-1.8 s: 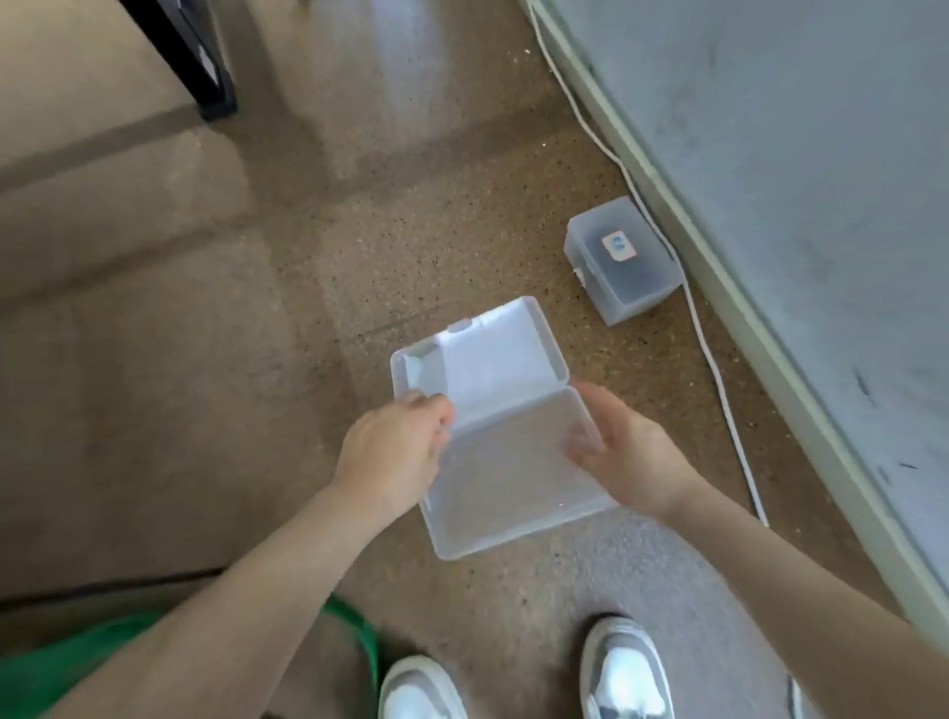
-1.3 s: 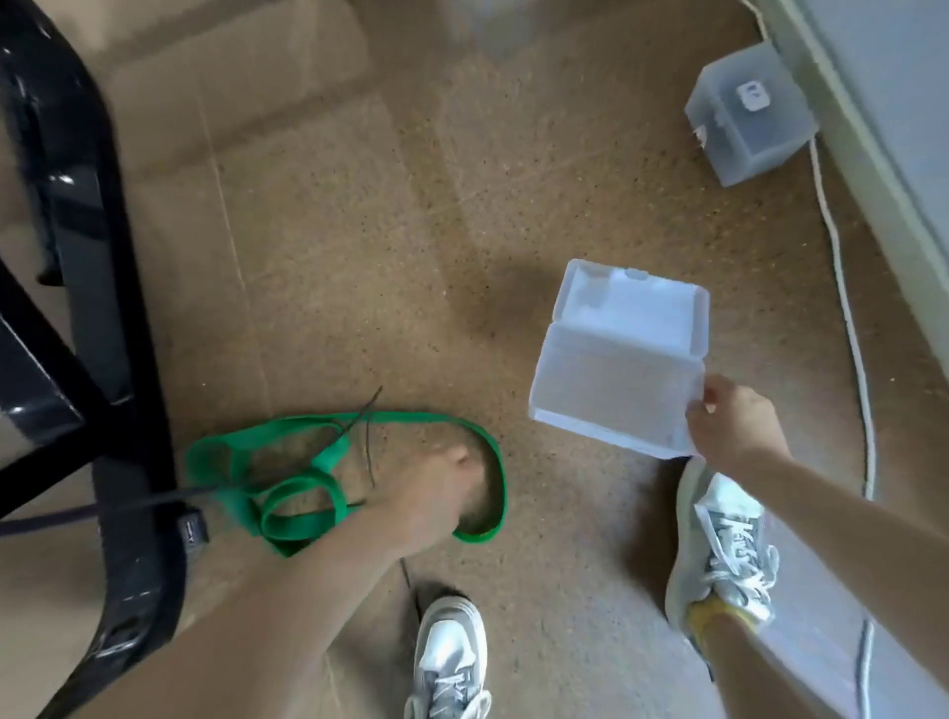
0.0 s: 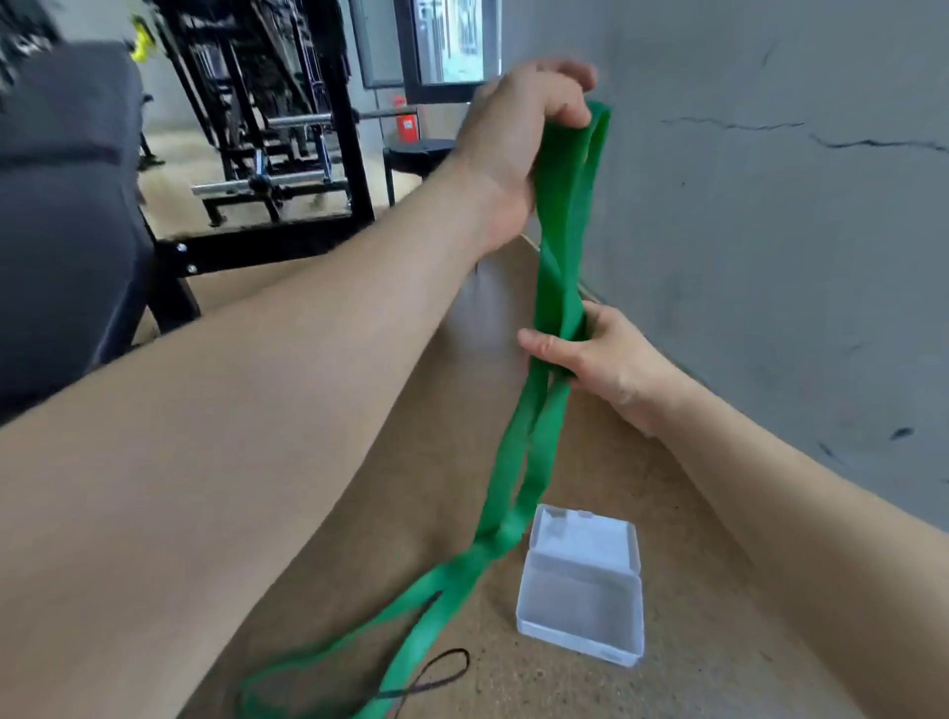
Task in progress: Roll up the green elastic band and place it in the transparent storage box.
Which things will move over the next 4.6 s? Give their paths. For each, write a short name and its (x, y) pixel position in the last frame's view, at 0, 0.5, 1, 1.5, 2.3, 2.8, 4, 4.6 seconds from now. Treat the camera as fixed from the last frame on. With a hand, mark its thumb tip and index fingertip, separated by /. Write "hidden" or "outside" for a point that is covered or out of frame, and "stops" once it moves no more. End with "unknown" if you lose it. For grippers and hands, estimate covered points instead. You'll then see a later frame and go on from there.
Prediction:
green elastic band: (541, 400) (552, 454) (833, 580) (683, 703) outside (613, 670) (553, 632) (593, 638)

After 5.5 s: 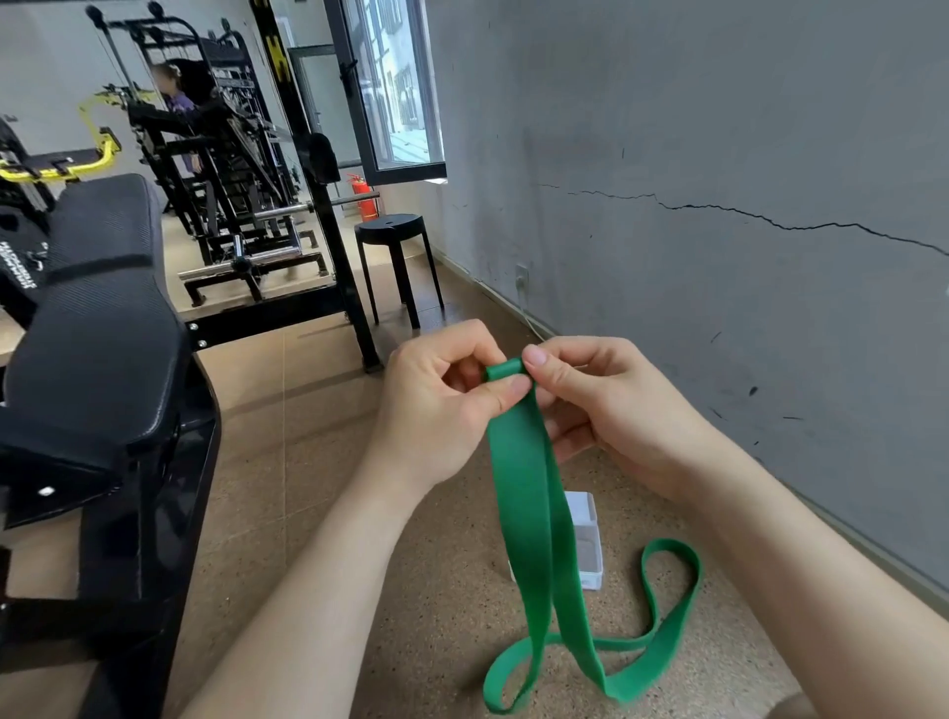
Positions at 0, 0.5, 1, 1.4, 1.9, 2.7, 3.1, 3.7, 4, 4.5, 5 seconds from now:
green elastic band: (531, 504) (545, 501) (559, 506) (538, 511) (543, 521) (546, 518) (534, 521) (588, 522) (565, 517) (540, 504) (553, 507)
left hand: (529, 381)/(501, 388) (517, 360)/(492, 365) (521, 403)/(531, 351) (502, 379)/(531, 350) (542, 443)/(556, 378) (520, 456)/(558, 372) (522, 455)/(530, 381) (501, 442)/(524, 381) (491, 456)/(542, 423) (516, 466)/(539, 378) (498, 469)/(557, 394)
right hand: (518, 351)/(520, 399) (512, 402)/(485, 367) (528, 418)/(513, 409) (533, 349)/(511, 388) (526, 439)/(527, 381) (510, 415)/(506, 436) (485, 431)/(477, 436) (489, 479)/(509, 443) (498, 419)/(501, 455) (515, 420)/(498, 451) (513, 428)/(521, 392)

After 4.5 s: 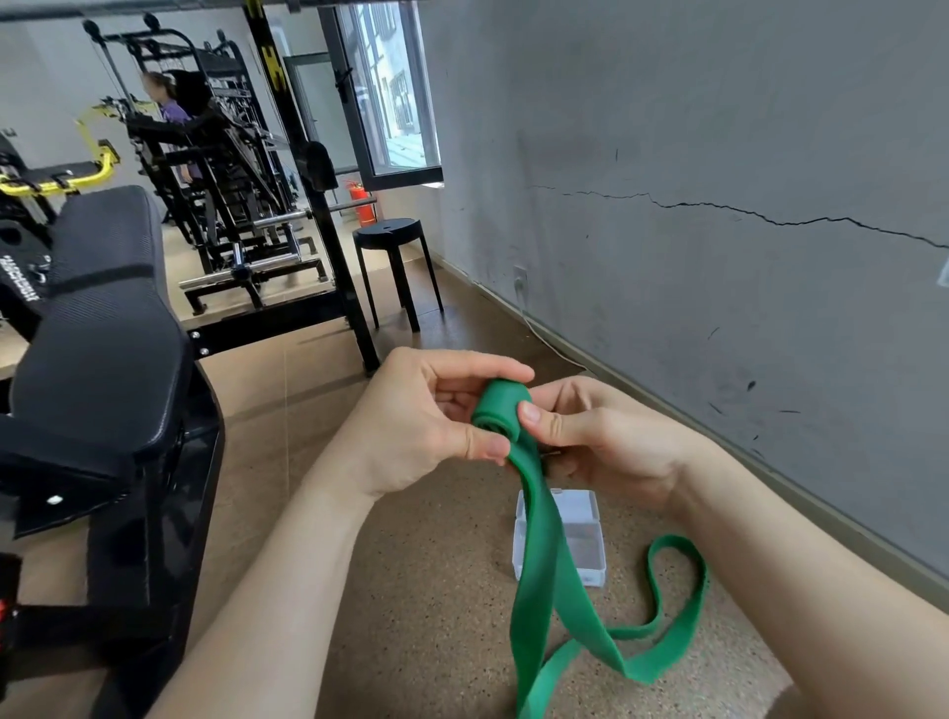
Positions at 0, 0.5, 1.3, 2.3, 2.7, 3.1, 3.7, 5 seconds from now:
green elastic band: (537, 497) (550, 500) (492, 429) (547, 480) (526, 472) (544, 485) (498, 456) (516, 459)
left hand: (513, 460)/(534, 375) (496, 465)/(553, 391) (452, 347)/(445, 292) (497, 459)/(535, 378) (515, 434)/(524, 377) (504, 473)/(548, 434) (511, 439)/(517, 379) (528, 445)/(510, 402)
right hand: (512, 416)/(496, 446) (510, 425)/(517, 390) (461, 471)/(472, 398) (498, 421)/(535, 399) (528, 408)/(522, 402) (504, 412)/(531, 411) (531, 416)/(540, 379) (525, 445)/(526, 410)

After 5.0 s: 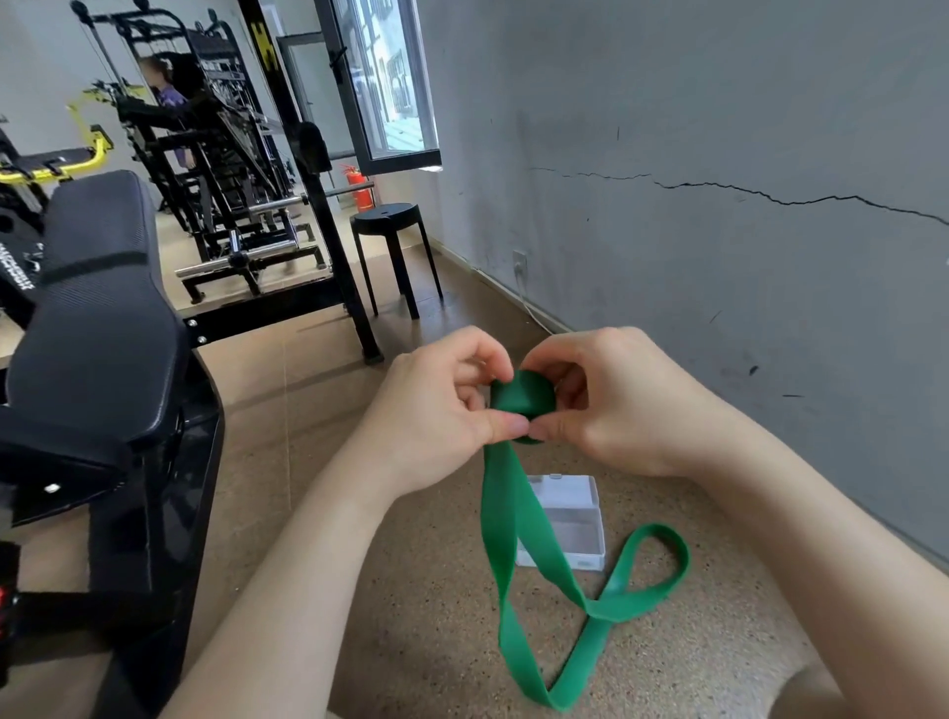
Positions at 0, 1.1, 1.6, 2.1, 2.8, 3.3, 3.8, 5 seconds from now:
green elastic band: (512, 445) (529, 424) (523, 422) (527, 377) (525, 420) (522, 378) (513, 435) (506, 436)
left hand: (525, 430)/(505, 386) (559, 422)/(539, 368) (529, 422)/(518, 361) (534, 384)/(499, 334) (527, 421)/(515, 363) (521, 378)/(510, 330) (518, 430)/(515, 417) (506, 447)/(517, 395)
right hand: (521, 430)/(522, 394) (533, 426)/(522, 383) (532, 427)/(517, 385) (536, 377)/(520, 342) (527, 413)/(529, 379) (543, 373)/(526, 351) (514, 446)/(519, 398) (494, 452)/(503, 399)

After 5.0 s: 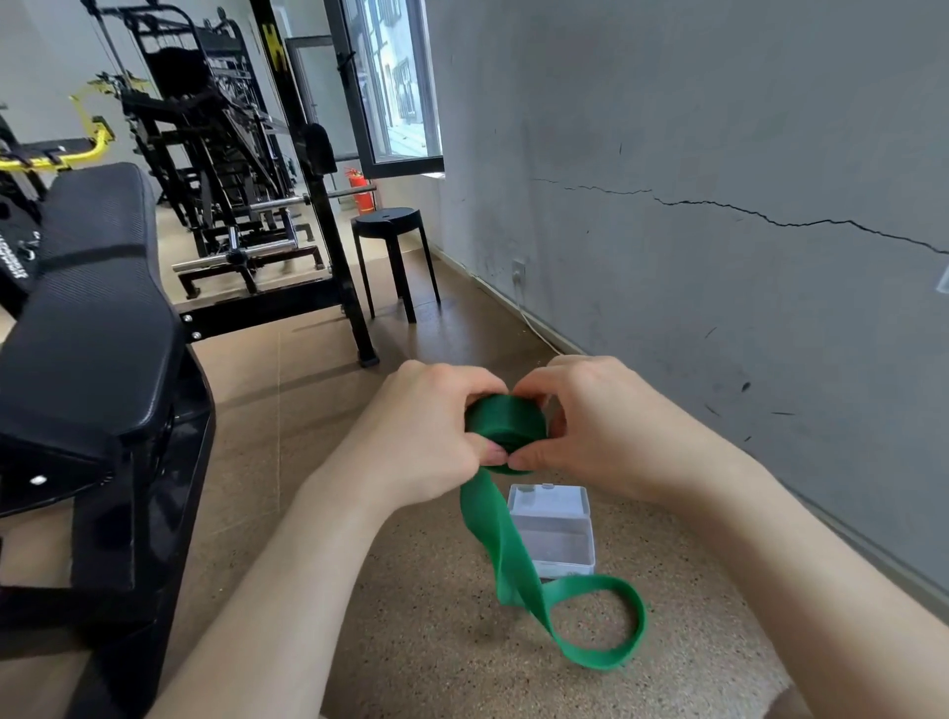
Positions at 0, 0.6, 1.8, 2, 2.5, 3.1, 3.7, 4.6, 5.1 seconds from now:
green elastic band: (506, 442) (519, 397) (513, 426) (517, 420) (513, 433) (514, 408) (505, 440) (511, 439) (522, 410)
left hand: (505, 453)/(518, 402) (512, 415)/(511, 359) (509, 445)/(507, 376) (509, 438)/(505, 376) (500, 447)/(511, 411) (505, 431)/(469, 391) (500, 455)/(486, 408) (503, 453)/(481, 410) (503, 428)/(469, 397)
right hand: (493, 457)/(504, 405) (524, 409)/(537, 383) (502, 438)/(515, 395) (515, 429)/(527, 388) (504, 458)/(495, 353) (517, 405)/(550, 341) (495, 439)/(496, 370) (509, 427)/(511, 348) (517, 392)/(528, 362)

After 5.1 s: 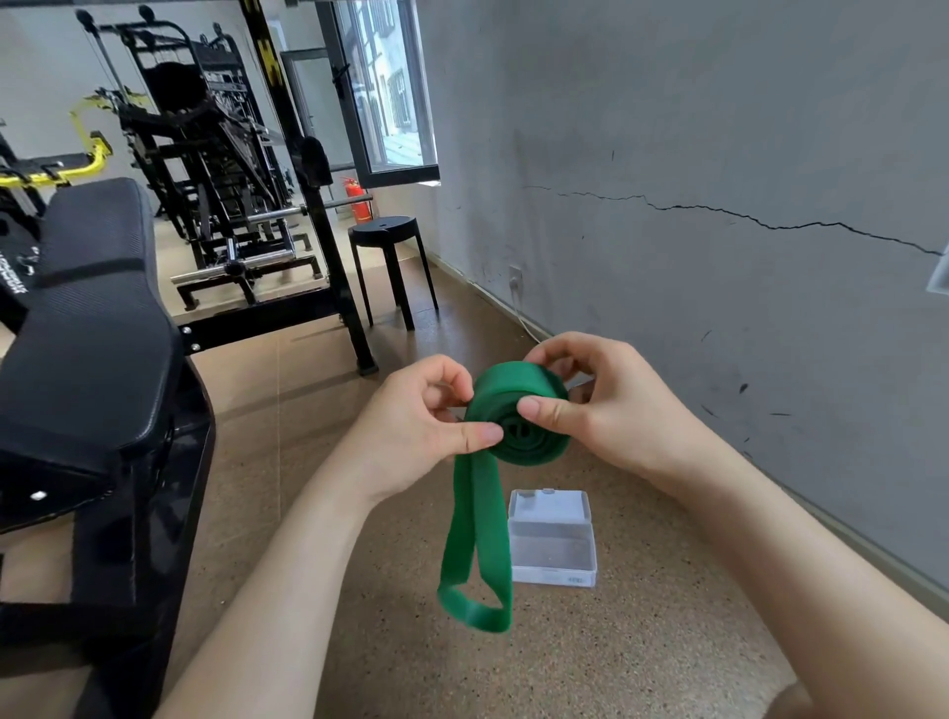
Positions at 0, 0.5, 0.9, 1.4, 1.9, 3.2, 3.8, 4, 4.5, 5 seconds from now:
green elastic band: (517, 418) (510, 444) (509, 429) (509, 429) (515, 438) (511, 425) (501, 448) (502, 439) (507, 443) (512, 447)
left hand: (499, 436)/(465, 406) (504, 459)/(477, 416) (501, 439)/(468, 403) (489, 450)/(460, 409) (503, 452)/(476, 414) (492, 438)/(458, 400) (490, 458)/(465, 418) (495, 444)/(458, 415) (498, 455)/(455, 422) (506, 456)/(476, 421)
right hand: (511, 401)/(522, 371) (511, 433)/(509, 360) (502, 420)/(514, 379) (511, 418)/(536, 382) (511, 437)/(530, 399) (513, 410)/(552, 378) (501, 450)/(522, 407) (503, 437)/(527, 399) (518, 436)/(538, 386) (512, 446)/(543, 411)

